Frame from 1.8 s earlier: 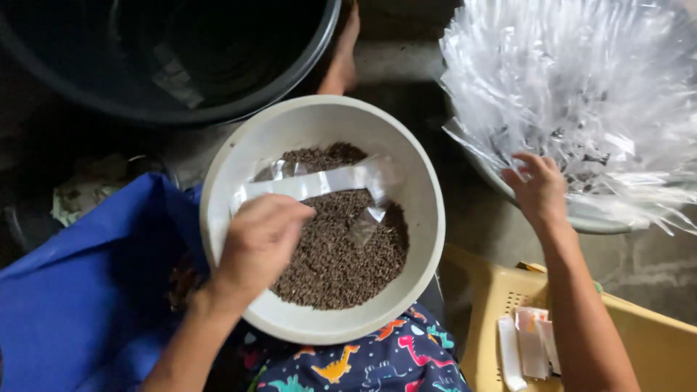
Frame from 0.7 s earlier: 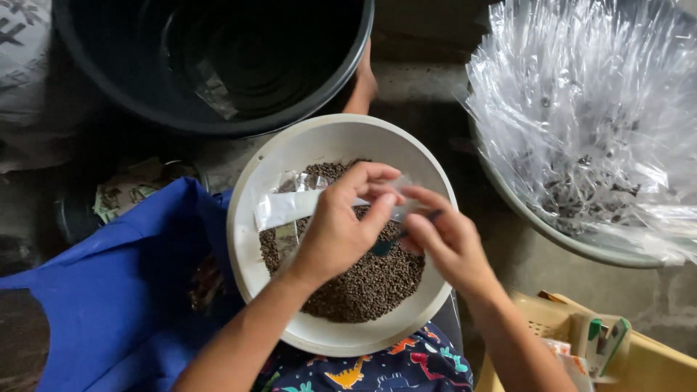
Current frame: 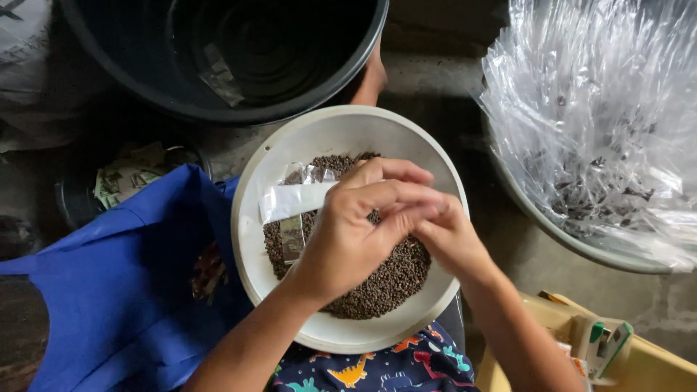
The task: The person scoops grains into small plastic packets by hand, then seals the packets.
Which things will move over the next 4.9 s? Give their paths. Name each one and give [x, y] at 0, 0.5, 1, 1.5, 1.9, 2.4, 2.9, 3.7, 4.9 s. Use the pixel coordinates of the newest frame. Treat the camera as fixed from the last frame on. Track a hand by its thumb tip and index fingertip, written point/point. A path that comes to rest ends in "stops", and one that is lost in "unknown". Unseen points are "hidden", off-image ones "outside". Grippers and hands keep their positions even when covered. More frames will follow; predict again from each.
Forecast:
small blue scoop: [414, 211] [425, 192] hidden hidden hidden [428, 199] [448, 208] hidden [419, 198]
clear plastic packet: [407, 211] [402, 232] [370, 255] [338, 221] [410, 195] [393, 193] [408, 206] [617, 155] hidden
left hand: [429, 216]/[440, 204] [408, 263]/[385, 250] [392, 229]/[374, 195] [382, 226]/[340, 200] [365, 172]/[375, 188] [380, 197]/[397, 195] [401, 226]/[406, 214] [347, 250]/[346, 252] [433, 256]/[409, 241]
right hand: [406, 219]/[394, 213] [421, 192]/[415, 211] [424, 239]/[400, 223] [360, 260]/[355, 237] [456, 209]/[453, 226] [407, 194]/[416, 188] [420, 204]/[416, 207] [594, 166]/[597, 167] [407, 212]/[401, 210]

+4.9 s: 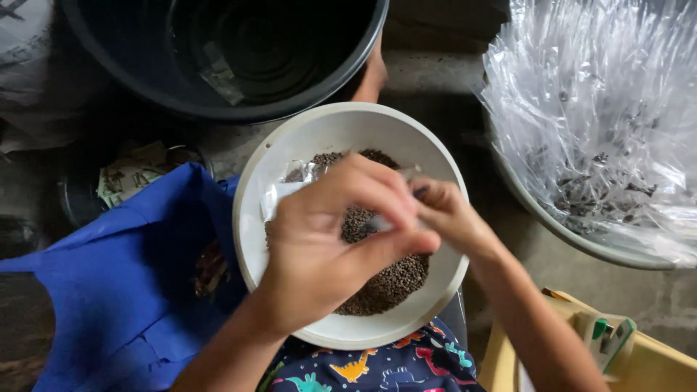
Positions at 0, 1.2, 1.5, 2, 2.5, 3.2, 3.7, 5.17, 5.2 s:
small blue scoop: [418, 193] [424, 256] [426, 275] [424, 214] [455, 219] [433, 205] [417, 195] hidden hidden
clear plastic packet: [384, 222] [442, 210] [382, 213] [397, 202] [415, 218] [594, 147] hidden hidden hidden
clear plastic packet: hidden hidden hidden hidden hidden hidden [392, 194] [375, 210] [373, 215]
left hand: [430, 246]/[406, 231] [438, 240]/[434, 233] [361, 173]/[377, 170] [396, 191]/[404, 185] [417, 210]/[420, 213] [414, 188]/[422, 191] [405, 211]/[410, 200] [377, 238]/[360, 198] [373, 230]/[355, 192]
right hand: [406, 207]/[401, 204] [467, 205]/[458, 210] [410, 272]/[388, 250] [402, 217]/[401, 214] [426, 209]/[421, 204] [574, 166]/[574, 161] [397, 205]/[388, 206] [418, 232]/[411, 235] [403, 247]/[402, 246]

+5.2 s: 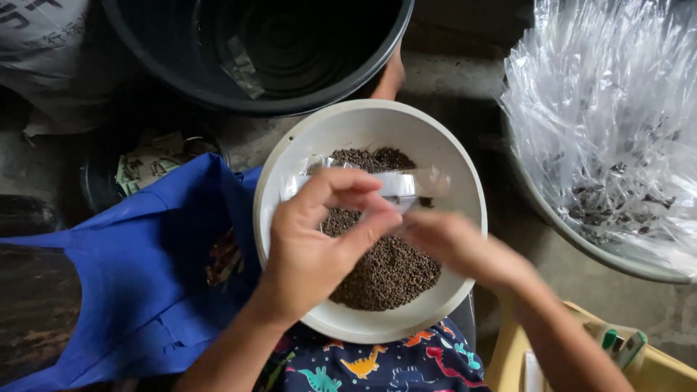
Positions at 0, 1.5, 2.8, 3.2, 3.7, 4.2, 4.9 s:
small blue scoop: hidden [473, 182] hidden [443, 189] [439, 198] [435, 206] [429, 248]
clear plastic packet: [396, 209] [435, 195] [618, 150] hidden hidden hidden hidden
clear plastic packet: hidden hidden hidden [434, 169] [457, 200] [410, 234] [396, 221]
left hand: [395, 224]/[379, 185] [431, 183]/[440, 190] [422, 198]/[427, 191] [450, 160]/[461, 148] [453, 206]/[454, 197] [413, 253]/[399, 238] [442, 231]/[432, 191]
right hand: [418, 245]/[417, 245] [447, 177]/[458, 178] [607, 163]/[594, 162] [445, 183]/[446, 143] [428, 209]/[414, 192] [446, 183]/[432, 194] [402, 244]/[401, 194]

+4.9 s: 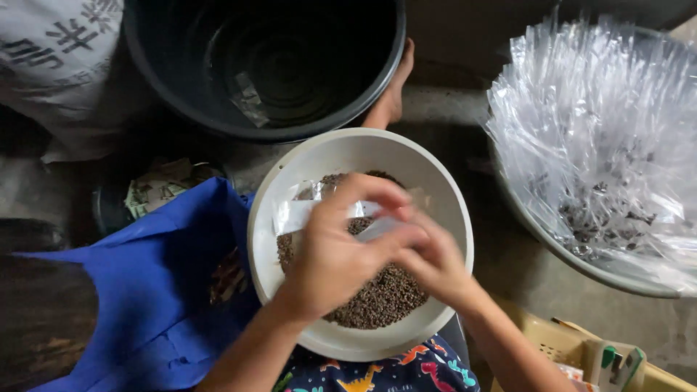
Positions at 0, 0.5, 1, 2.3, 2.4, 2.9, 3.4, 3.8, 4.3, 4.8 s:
small blue scoop: [415, 258] [409, 293] [425, 216] [425, 259] [427, 262] [437, 278] hidden hidden hidden hidden
clear plastic packet: [377, 229] [373, 242] [405, 215] [391, 252] [385, 275] [372, 211] [607, 183] [562, 173] hidden hidden
left hand: [418, 237]/[407, 201] [367, 202]/[375, 193] [395, 221]/[409, 224] [377, 212]/[383, 229] [286, 157]/[285, 157] [332, 153]/[337, 174] [383, 214]/[374, 210] [386, 214]/[390, 205] [420, 224]/[424, 233] [426, 256]/[431, 243]
right hand: [389, 253]/[388, 208] [387, 277]/[378, 282] [405, 214]/[415, 219] [396, 243]/[392, 246] [395, 263]/[390, 271] [411, 269]/[407, 274] [603, 193]/[609, 196] [553, 189]/[556, 186] [599, 180]/[621, 166] [382, 246]/[378, 223]

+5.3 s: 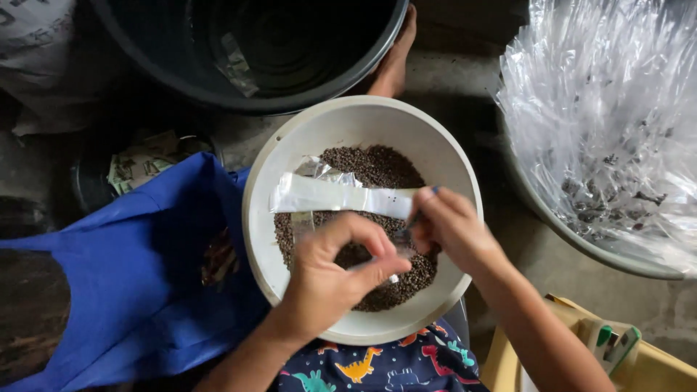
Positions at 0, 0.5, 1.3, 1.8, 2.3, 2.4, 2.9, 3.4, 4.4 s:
small blue scoop: [421, 207] [424, 232] [429, 289] [442, 257] [454, 231] [457, 256] [597, 183] hidden hidden
clear plastic packet: [394, 267] [421, 201] [387, 238] [398, 217] [421, 181] [395, 159] [607, 157] hidden hidden
clear plastic packet: hidden hidden hidden hidden hidden hidden hidden [405, 219] [386, 226]
left hand: [404, 270]/[384, 258] [435, 214]/[417, 184] [393, 192]/[401, 174] [406, 224]/[411, 202] [411, 145]/[418, 155] [356, 76]/[358, 92] [428, 219]/[434, 221] [446, 243]/[437, 228] [394, 215]/[378, 190]
right hand: [425, 192]/[417, 214] [424, 227]/[425, 208] [406, 280]/[385, 280] [397, 232]/[406, 224] [427, 217]/[422, 216] [426, 234]/[426, 237] [588, 174]/[587, 167] [397, 232]/[389, 218] [393, 249]/[399, 242]

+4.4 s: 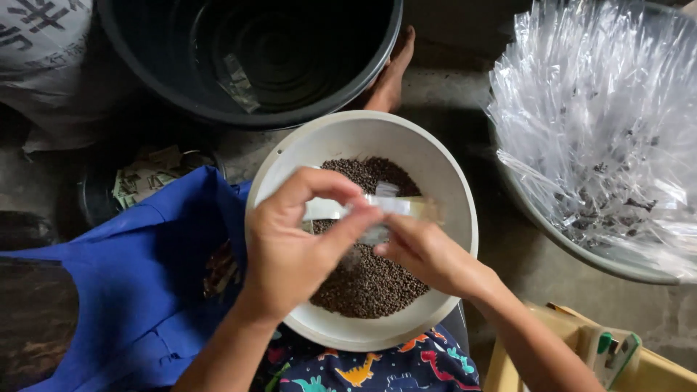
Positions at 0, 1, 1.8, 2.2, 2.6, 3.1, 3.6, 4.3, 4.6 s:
small blue scoop: hidden [417, 205] [421, 263] [598, 172] [567, 173] [511, 175] [471, 215] [422, 210] hidden
clear plastic packet: [368, 229] [385, 210] [341, 177] [607, 151] hidden hidden hidden hidden hidden
clear plastic packet: hidden hidden hidden hidden [405, 180] [421, 195] [348, 215] [371, 223] [371, 232]
left hand: [376, 218]/[359, 194] [381, 199]/[385, 194] [288, 108]/[293, 114] [369, 242]/[372, 245] [408, 187]/[400, 180] [389, 233]/[396, 240] [326, 138]/[326, 123] [417, 232]/[413, 224] [410, 259]/[348, 211]
right hand: [382, 253]/[388, 246] [400, 207]/[396, 206] [394, 253]/[387, 253] [580, 171]/[598, 157] [420, 221]/[418, 200] [473, 168]/[472, 167] [455, 212]/[444, 195] [397, 233]/[392, 229] [406, 233]/[405, 233]

